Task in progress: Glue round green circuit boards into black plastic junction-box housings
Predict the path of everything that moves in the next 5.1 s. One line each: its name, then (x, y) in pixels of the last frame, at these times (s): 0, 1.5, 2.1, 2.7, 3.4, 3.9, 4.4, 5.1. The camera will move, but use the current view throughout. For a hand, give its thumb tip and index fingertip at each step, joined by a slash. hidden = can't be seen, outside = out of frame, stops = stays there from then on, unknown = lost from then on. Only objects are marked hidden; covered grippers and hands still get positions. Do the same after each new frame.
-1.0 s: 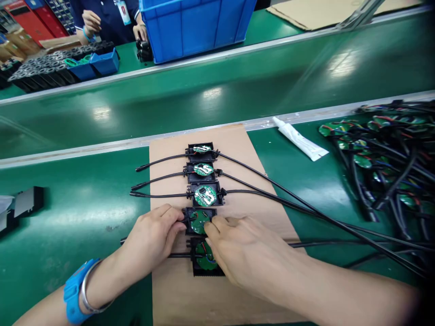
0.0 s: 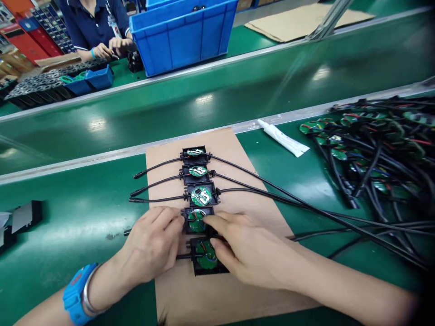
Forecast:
left hand: (179, 228)/(189, 224) (190, 244)/(211, 222) (187, 244)/(215, 222) (178, 214)/(195, 202) (185, 194)/(188, 195) (183, 195)/(188, 196) (178, 202)/(184, 207) (200, 208)/(205, 208)
right hand: (216, 238)/(212, 234) (225, 218)/(223, 225) (229, 218)/(226, 227) (228, 198)/(219, 195) (221, 199)/(223, 205) (210, 207)/(208, 207) (209, 208)/(208, 208) (224, 195)/(225, 201)

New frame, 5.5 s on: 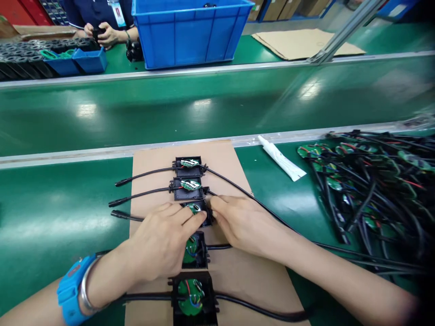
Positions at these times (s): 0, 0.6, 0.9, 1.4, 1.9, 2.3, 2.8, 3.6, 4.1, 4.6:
round green circuit board with cables in black housing: (194, 213) (196, 213) (198, 213) (194, 224) stops
left hand: (185, 235)/(206, 216) (189, 231)/(206, 212) (192, 236)/(208, 217) (163, 185)/(167, 183) (172, 185)/(175, 184) (167, 186)/(170, 187) (168, 184)/(173, 182) (175, 202)/(192, 196) (180, 202)/(196, 194) (180, 202)/(201, 192)
right hand: (218, 212)/(214, 214) (220, 211)/(212, 214) (220, 213)/(216, 220) (222, 194)/(212, 190) (207, 190)/(204, 191) (198, 194)/(194, 192) (203, 197)/(198, 197) (214, 189)/(215, 197) (212, 191)/(208, 195) (213, 187)/(210, 198)

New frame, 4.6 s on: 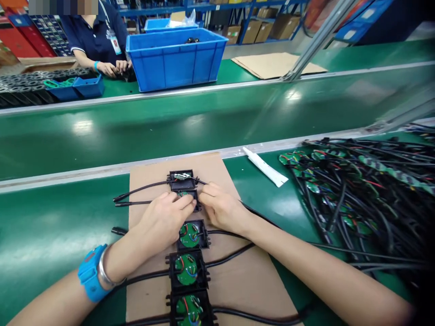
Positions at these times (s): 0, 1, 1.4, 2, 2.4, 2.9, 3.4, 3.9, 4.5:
round green circuit board with cables in black housing: (186, 197) (184, 206) stops
left hand: (176, 215)/(194, 204) (162, 180)/(161, 181) (168, 178)/(171, 178) (163, 178)/(166, 179) (159, 185)/(161, 188) (157, 195)/(171, 180) (171, 190)/(178, 185) (172, 194)/(179, 192) (172, 192)/(188, 183)
right hand: (204, 199)/(203, 210) (204, 182)/(201, 179) (198, 182)/(196, 183) (189, 187)/(185, 186) (188, 192)/(188, 192) (187, 192)/(183, 189) (202, 189)/(196, 188) (198, 182)/(197, 186) (196, 183)/(194, 186)

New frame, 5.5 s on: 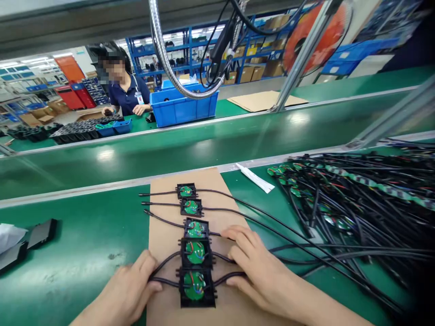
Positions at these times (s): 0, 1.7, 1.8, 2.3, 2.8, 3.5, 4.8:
black plastic housing: (42, 233) (42, 233) (41, 235) (33, 247) (184, 187) (204, 193) (204, 193)
white plastic wrapper: (10, 236) (10, 236) (10, 236) (22, 232) (150, 209) (160, 212) (27, 242)
left hand: (154, 275)/(159, 273) (124, 202)/(118, 185) (69, 216)/(58, 204) (4, 238)/(4, 236) (133, 211)/(139, 213) (150, 224)/(147, 225) (8, 255)/outside

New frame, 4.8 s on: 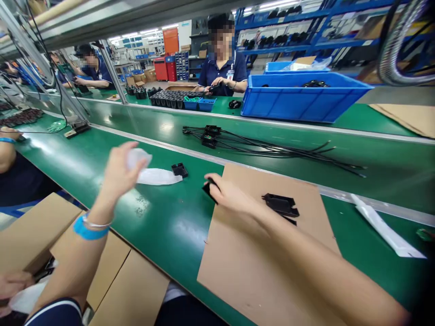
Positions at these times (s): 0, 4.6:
black plastic housing: (211, 189) (302, 248)
right hand: (211, 186)/(204, 181) outside/(214, 321)

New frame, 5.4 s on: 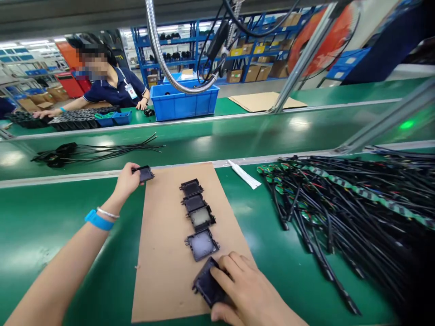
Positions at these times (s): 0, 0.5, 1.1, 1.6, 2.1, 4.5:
black plastic housing: (191, 188) (191, 188) (191, 188) (184, 186) (205, 188) hidden
black plastic housing: (194, 203) (194, 203) (191, 204) (184, 200) hidden hidden
black plastic housing: (200, 218) (199, 215) (199, 219) (191, 214) hidden hidden
black plastic housing: (210, 283) (208, 273) hidden hidden hidden hidden
black plastic housing: (144, 174) (108, 208) hidden hidden (108, 206) (108, 206)
left hand: (139, 174)/(139, 169) (105, 203)/(108, 201) (193, 190)/(192, 180) (187, 188)/(186, 180) (336, 178)/(329, 174) (150, 245)/(154, 231)
right hand: (209, 311)/(213, 279) (201, 233)/(200, 231) (196, 267)/(188, 241) (397, 135)/(403, 132) outside (243, 174)/(237, 185)

